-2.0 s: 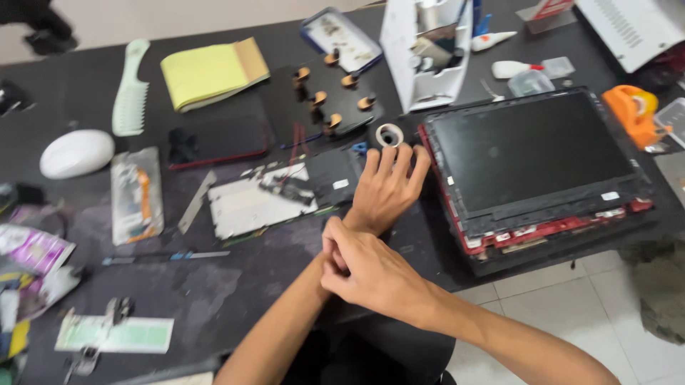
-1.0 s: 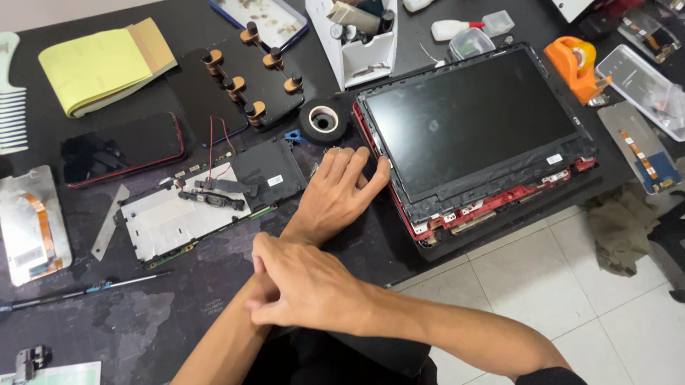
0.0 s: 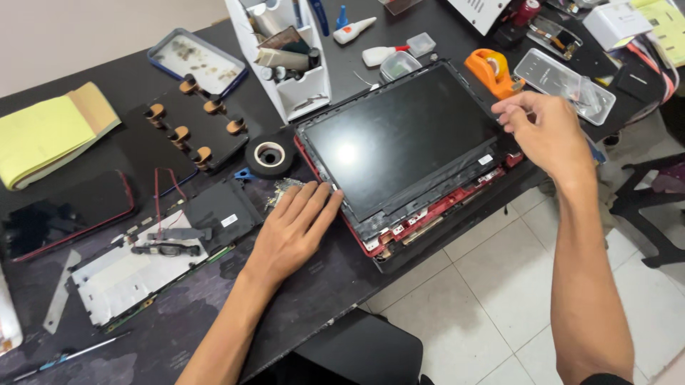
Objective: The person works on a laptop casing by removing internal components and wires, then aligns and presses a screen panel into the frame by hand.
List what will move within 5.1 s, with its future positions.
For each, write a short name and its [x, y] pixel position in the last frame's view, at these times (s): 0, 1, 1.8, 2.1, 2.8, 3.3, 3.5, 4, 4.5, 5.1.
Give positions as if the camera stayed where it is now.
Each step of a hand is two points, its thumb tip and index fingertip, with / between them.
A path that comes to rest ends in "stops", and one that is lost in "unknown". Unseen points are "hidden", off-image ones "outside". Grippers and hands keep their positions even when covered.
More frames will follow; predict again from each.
laptop screen panel: [405, 141] [416, 114] [425, 115] [422, 136] [420, 149] [445, 128] [400, 133] [121, 300] outside outside
left hand: [319, 218]/[337, 189] [308, 218]/[331, 188] [315, 217]/[337, 190] [325, 221]/[337, 193] [330, 238]/[337, 207] [325, 241]/[335, 212] [299, 263]/[308, 229] outside outside outside
right hand: [511, 106]/[500, 106] [513, 72]/[508, 69] [533, 76]/[512, 68] [528, 108]/[512, 98] [520, 115]/[509, 107] [521, 122]/[509, 117] [495, 126]/[484, 119] [281, 186]/[270, 182] outside outside

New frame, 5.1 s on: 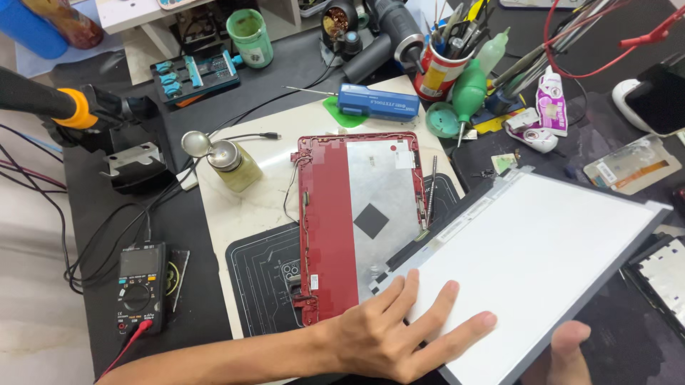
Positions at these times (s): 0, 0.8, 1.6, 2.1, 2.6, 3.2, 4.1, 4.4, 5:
laptop screen panel: [519, 273] [483, 296] [387, 234] [376, 233] [374, 230] [374, 229] [374, 228] [373, 229] [346, 228]
red laptop lid casing: [359, 219] [359, 219] [359, 219] [359, 219] [359, 219] [318, 239] [314, 240] [313, 240] [362, 237]
left hand: [461, 335]/[492, 313] [399, 312]/[407, 302] [296, 217]/[298, 198] [292, 218]/[300, 197] [292, 220]/[299, 199] [289, 223]/[301, 204] [290, 220]/[300, 205] [293, 220]/[301, 206] [299, 226]/[309, 208]
right hand: [584, 324]/[536, 274] [570, 326]/[553, 298] [427, 247]/[430, 216] [415, 246]/[421, 217] [411, 245]/[416, 216] [410, 244]/[416, 214] [410, 246]/[416, 216] [409, 245]/[415, 215] [410, 237]/[389, 207]

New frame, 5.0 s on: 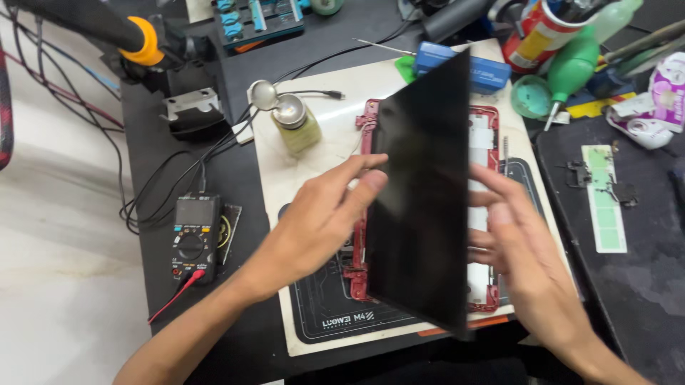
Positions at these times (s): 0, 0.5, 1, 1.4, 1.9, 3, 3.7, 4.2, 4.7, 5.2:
laptop screen panel: [422, 192] [330, 182] [292, 155] [281, 155] [282, 155] [272, 176] [280, 195] [287, 195] [290, 198] [292, 199]
display cable with connector: hidden [369, 167] [369, 167] [366, 175] [365, 178] [356, 187] [365, 172] stops
left hand: [374, 184]/[380, 166] [322, 150]/[323, 111] [276, 127]/[282, 91] [270, 131]/[273, 110] [272, 129]/[281, 100] [249, 157]/[258, 119] [238, 185]/[250, 153] [243, 190]/[253, 159] [245, 191]/[254, 157] [246, 195]/[253, 161]
right hand: [499, 213]/[471, 176] [422, 169]/[387, 158] [395, 163]/[382, 152] [378, 170]/[371, 163] [374, 177]/[374, 162] [363, 189]/[362, 175] [371, 176]/[364, 167] [371, 169]/[366, 164] stops

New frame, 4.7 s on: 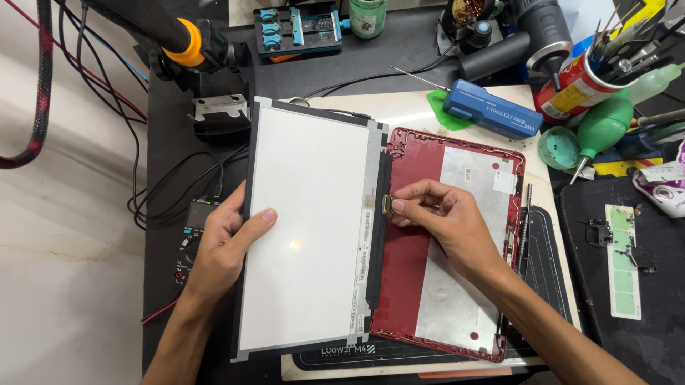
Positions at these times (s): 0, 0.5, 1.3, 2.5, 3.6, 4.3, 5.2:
laptop screen panel: [314, 228] [315, 229] [319, 231] [318, 232] [320, 232] [325, 236] [327, 239]
left hand: [271, 217]/[282, 181] [271, 221]/[280, 184] [279, 226]/[289, 190] [278, 226]/[287, 186] [282, 226]/[291, 189] [287, 228]/[290, 185] [291, 234]/[295, 196]

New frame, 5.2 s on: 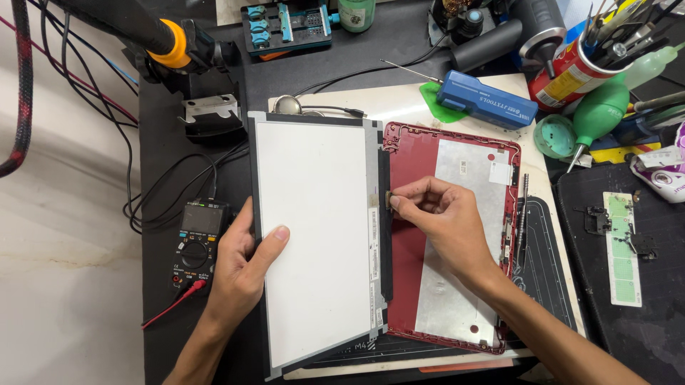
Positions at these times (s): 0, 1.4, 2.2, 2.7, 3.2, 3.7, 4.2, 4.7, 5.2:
left hand: [284, 235]/[287, 196] [282, 231]/[288, 193] [280, 227]/[287, 193] [282, 229]/[293, 194] [283, 227]/[291, 194] [279, 223]/[287, 189] [278, 223]/[288, 190] [282, 227]/[289, 193] [301, 216]/[311, 184]
right hand: [396, 201]/[393, 197] [398, 206]/[392, 197] [397, 206]/[391, 197] [399, 202]/[393, 195] [405, 210]/[397, 206] [408, 210]/[397, 213] [402, 213]/[394, 216] [400, 216]/[393, 219] [417, 207]/[406, 187]

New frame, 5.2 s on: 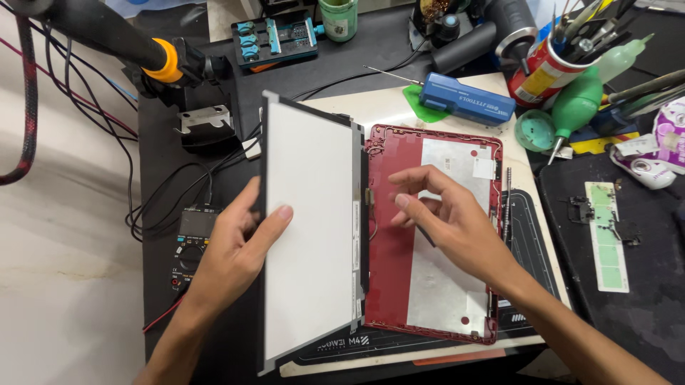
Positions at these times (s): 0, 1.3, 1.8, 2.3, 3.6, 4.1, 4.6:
laptop screen panel: [312, 230] [444, 223] [440, 219] [442, 218] [457, 224] [449, 220] [447, 220]
left hand: [287, 214]/[297, 184] [354, 250]/[361, 231] [338, 266]/[360, 249] [334, 265]/[355, 251] [346, 263]/[362, 238] [346, 261]/[365, 231] [345, 260]/[363, 228]
right hand: [401, 203]/[390, 185] [494, 234]/[487, 201] [491, 230]/[482, 197] [493, 231]/[483, 197] [511, 240]/[502, 203] [502, 234]/[492, 198] [502, 232]/[492, 197]

